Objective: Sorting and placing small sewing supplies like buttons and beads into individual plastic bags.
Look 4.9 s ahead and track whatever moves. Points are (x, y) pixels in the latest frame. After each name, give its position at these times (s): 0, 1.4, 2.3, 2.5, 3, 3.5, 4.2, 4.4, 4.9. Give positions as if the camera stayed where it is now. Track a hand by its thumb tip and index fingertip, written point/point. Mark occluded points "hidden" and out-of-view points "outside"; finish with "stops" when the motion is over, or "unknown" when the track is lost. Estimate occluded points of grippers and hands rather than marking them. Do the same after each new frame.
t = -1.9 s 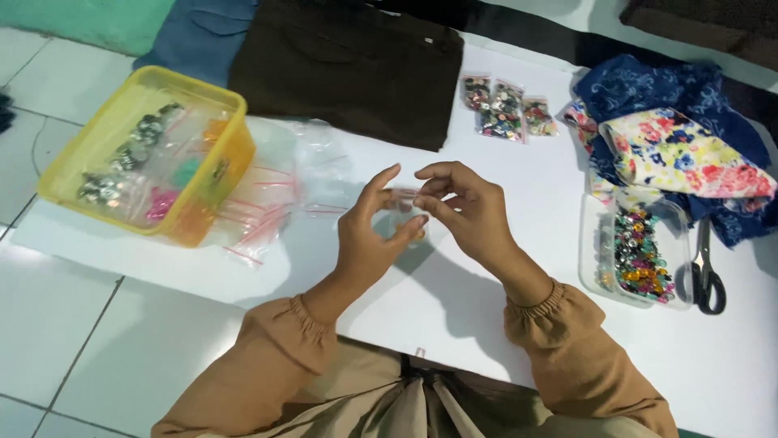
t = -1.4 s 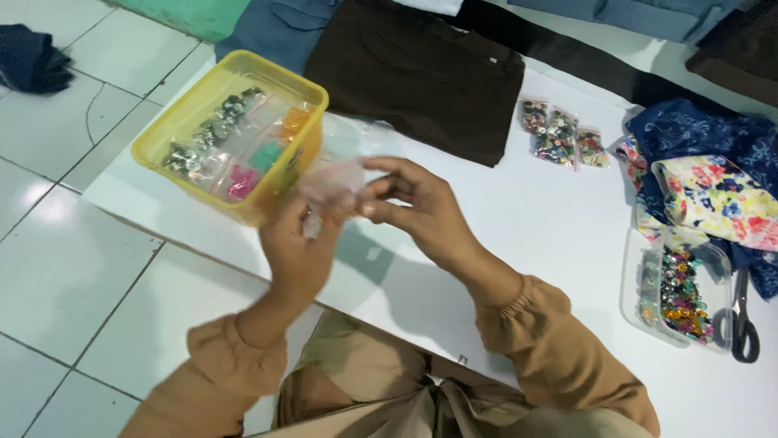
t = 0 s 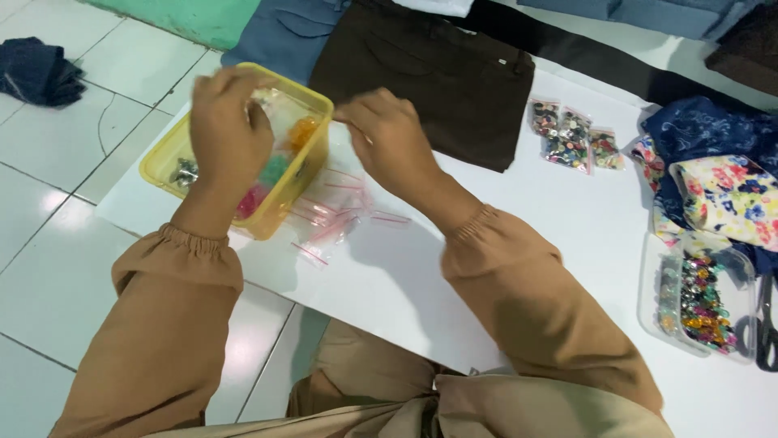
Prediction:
dark bronze button: hidden hidden hidden hidden hidden (721, 266) (724, 276) (710, 271) (607, 253)
left hand: (243, 109)/(274, 80) (693, 323)/(703, 315) (690, 293)/(707, 288) (686, 295)/(697, 290) (717, 293)/(741, 284) (709, 269)/(722, 265) (715, 280)/(729, 273) (700, 274)/(716, 271) (598, 257)/(607, 254)
right hand: (353, 122)/(333, 118) (723, 334)/(725, 312) (719, 305)/(722, 296) (711, 310)/(714, 299) (732, 290)/(733, 288) (717, 291)/(715, 284) (697, 301)/(697, 291) (706, 296)/(711, 292) (705, 277)/(707, 274)

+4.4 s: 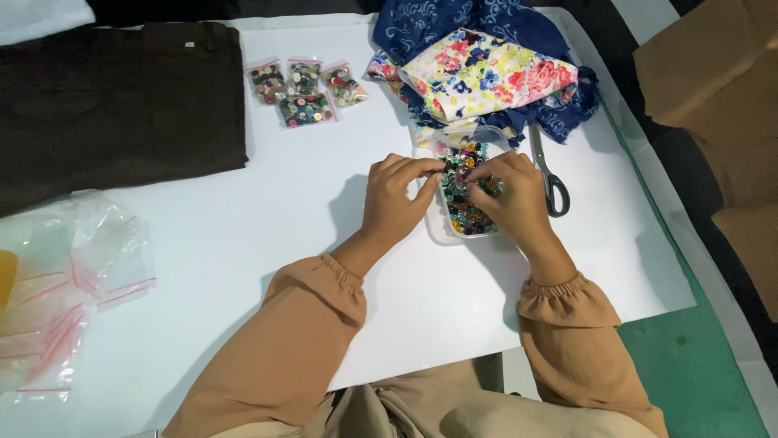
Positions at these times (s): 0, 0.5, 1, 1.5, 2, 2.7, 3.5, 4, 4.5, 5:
dark bronze button: (442, 169) (362, 199) (311, 195) stops
dark bronze button: hidden (435, 176) (321, 192) stops
left hand: (437, 176)/(444, 167) (358, 207)/(360, 200) (302, 195)/(310, 190) (297, 185)/(302, 169) (401, 219)/(412, 218) (440, 167)/(445, 172) (443, 165)/(448, 168) (460, 162)/(462, 162) (459, 172)/(458, 169) (455, 176)/(456, 172)
right hand: (471, 185)/(470, 180) (438, 178)/(436, 176) (323, 192)/(324, 190) (330, 193)/(330, 186) (501, 137)/(498, 130) (486, 153)/(490, 152) (482, 164)/(477, 153) (503, 171)/(495, 171) (496, 175)/(487, 172) (484, 179)/(480, 175)

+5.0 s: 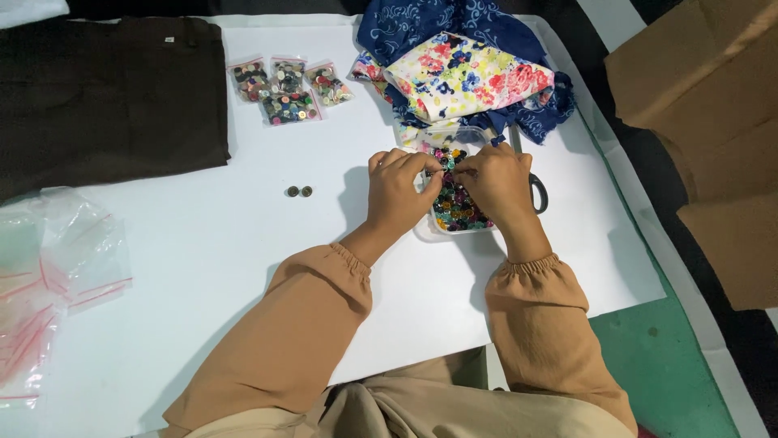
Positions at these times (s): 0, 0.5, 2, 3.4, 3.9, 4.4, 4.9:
dark bronze button: (440, 170) (356, 175) (293, 190) stops
dark bronze button: (455, 172) (457, 159) (302, 186) stops
dark bronze button: hidden hidden hidden hidden (417, 168) (287, 214) (292, 213)
dark bronze button: hidden hidden hidden hidden (477, 133) (311, 213) (303, 200)
left hand: (436, 174)/(437, 170) (349, 178)/(349, 176) (380, 236)/(387, 229) (457, 168)/(455, 169) (412, 171)/(410, 169) (283, 216)/(277, 216) (288, 216)/(286, 209)
right hand: (464, 177)/(460, 174) (463, 156)/(460, 155) (460, 151)/(457, 135) (471, 162)/(474, 159) (480, 135)/(480, 138) (318, 212)/(318, 208) (311, 200)/(313, 200)

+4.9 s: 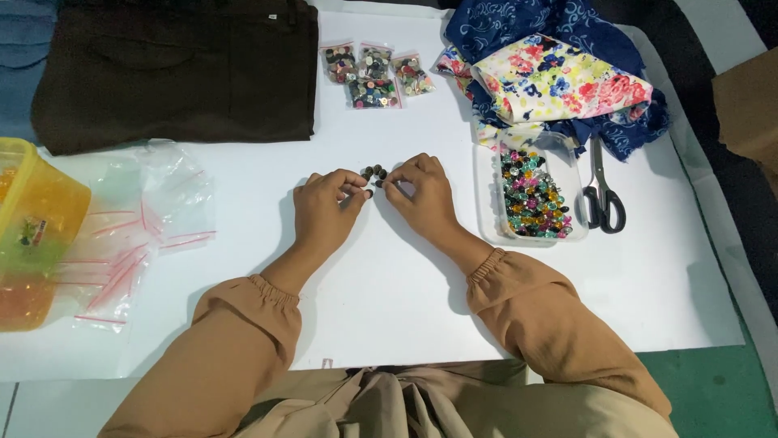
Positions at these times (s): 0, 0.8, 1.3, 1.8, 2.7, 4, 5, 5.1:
left hand: (364, 195)/(363, 188) (443, 184)/(440, 179) (527, 221)/(526, 213) (520, 195)/(528, 189) (529, 192)/(534, 188) (544, 189)/(545, 188) (364, 190)/(365, 187) (365, 194)/(367, 189)
right hand: (388, 183)/(390, 184) (471, 185)/(463, 167) (563, 228)/(554, 213) (554, 198)/(547, 185) (567, 178)/(559, 173) (567, 180)/(562, 173) (413, 198)/(405, 194) (399, 190)/(394, 184)

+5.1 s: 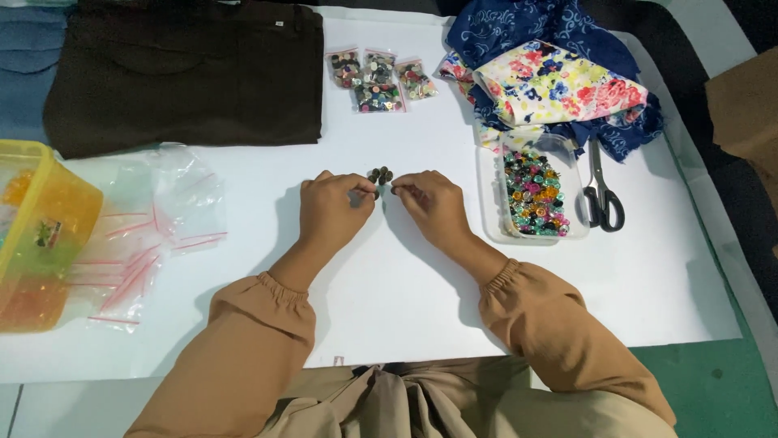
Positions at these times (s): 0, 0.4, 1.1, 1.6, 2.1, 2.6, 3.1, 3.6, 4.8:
small clear zip bag with red seal: (198, 217) (198, 217) (198, 217) (187, 228) (197, 218) (253, 198) (312, 178) (315, 179) (335, 198)
dark bronze button: (394, 190) (386, 193) (382, 194) (379, 195) (379, 195) (379, 195) hidden hidden hidden
left hand: (368, 195)/(370, 190) (364, 197)/(368, 187) (305, 172)/(305, 155) (188, 254)/(181, 208) (182, 231)/(181, 224) (241, 205)/(248, 193) (320, 169)/(306, 172) (302, 166)/(305, 180) (347, 212)/(339, 168)
right hand: (403, 190)/(398, 185) (393, 191)/(388, 186) (340, 209)/(330, 208) (207, 233)/(193, 225) (211, 228)/(203, 227) (258, 194)/(245, 193) (354, 157)/(343, 140) (325, 182)/(323, 182) (338, 194)/(334, 181)

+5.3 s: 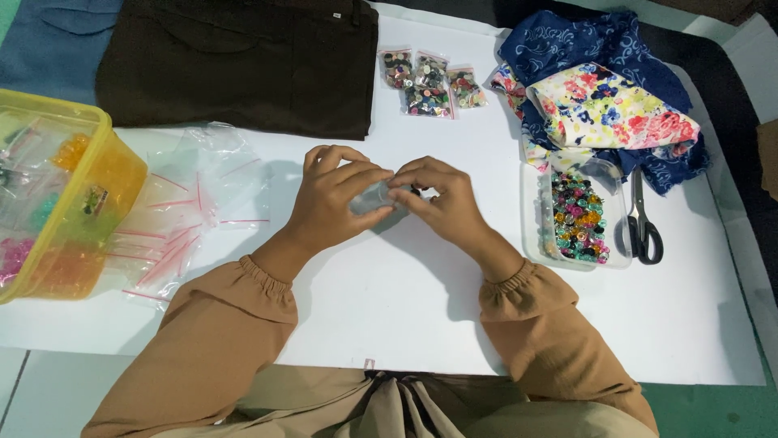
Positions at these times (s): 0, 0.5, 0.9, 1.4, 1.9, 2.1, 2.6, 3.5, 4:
dark bronze button: (426, 175) (426, 175) hidden hidden hidden hidden (429, 176) (401, 180) hidden
right hand: (388, 194)/(390, 183) (431, 208)/(431, 195) (422, 212)/(414, 196) (418, 203)/(413, 193) (408, 179)/(411, 160) (435, 172)/(430, 157) (428, 186)/(426, 161) (398, 185)/(392, 168) (425, 167)/(410, 155)

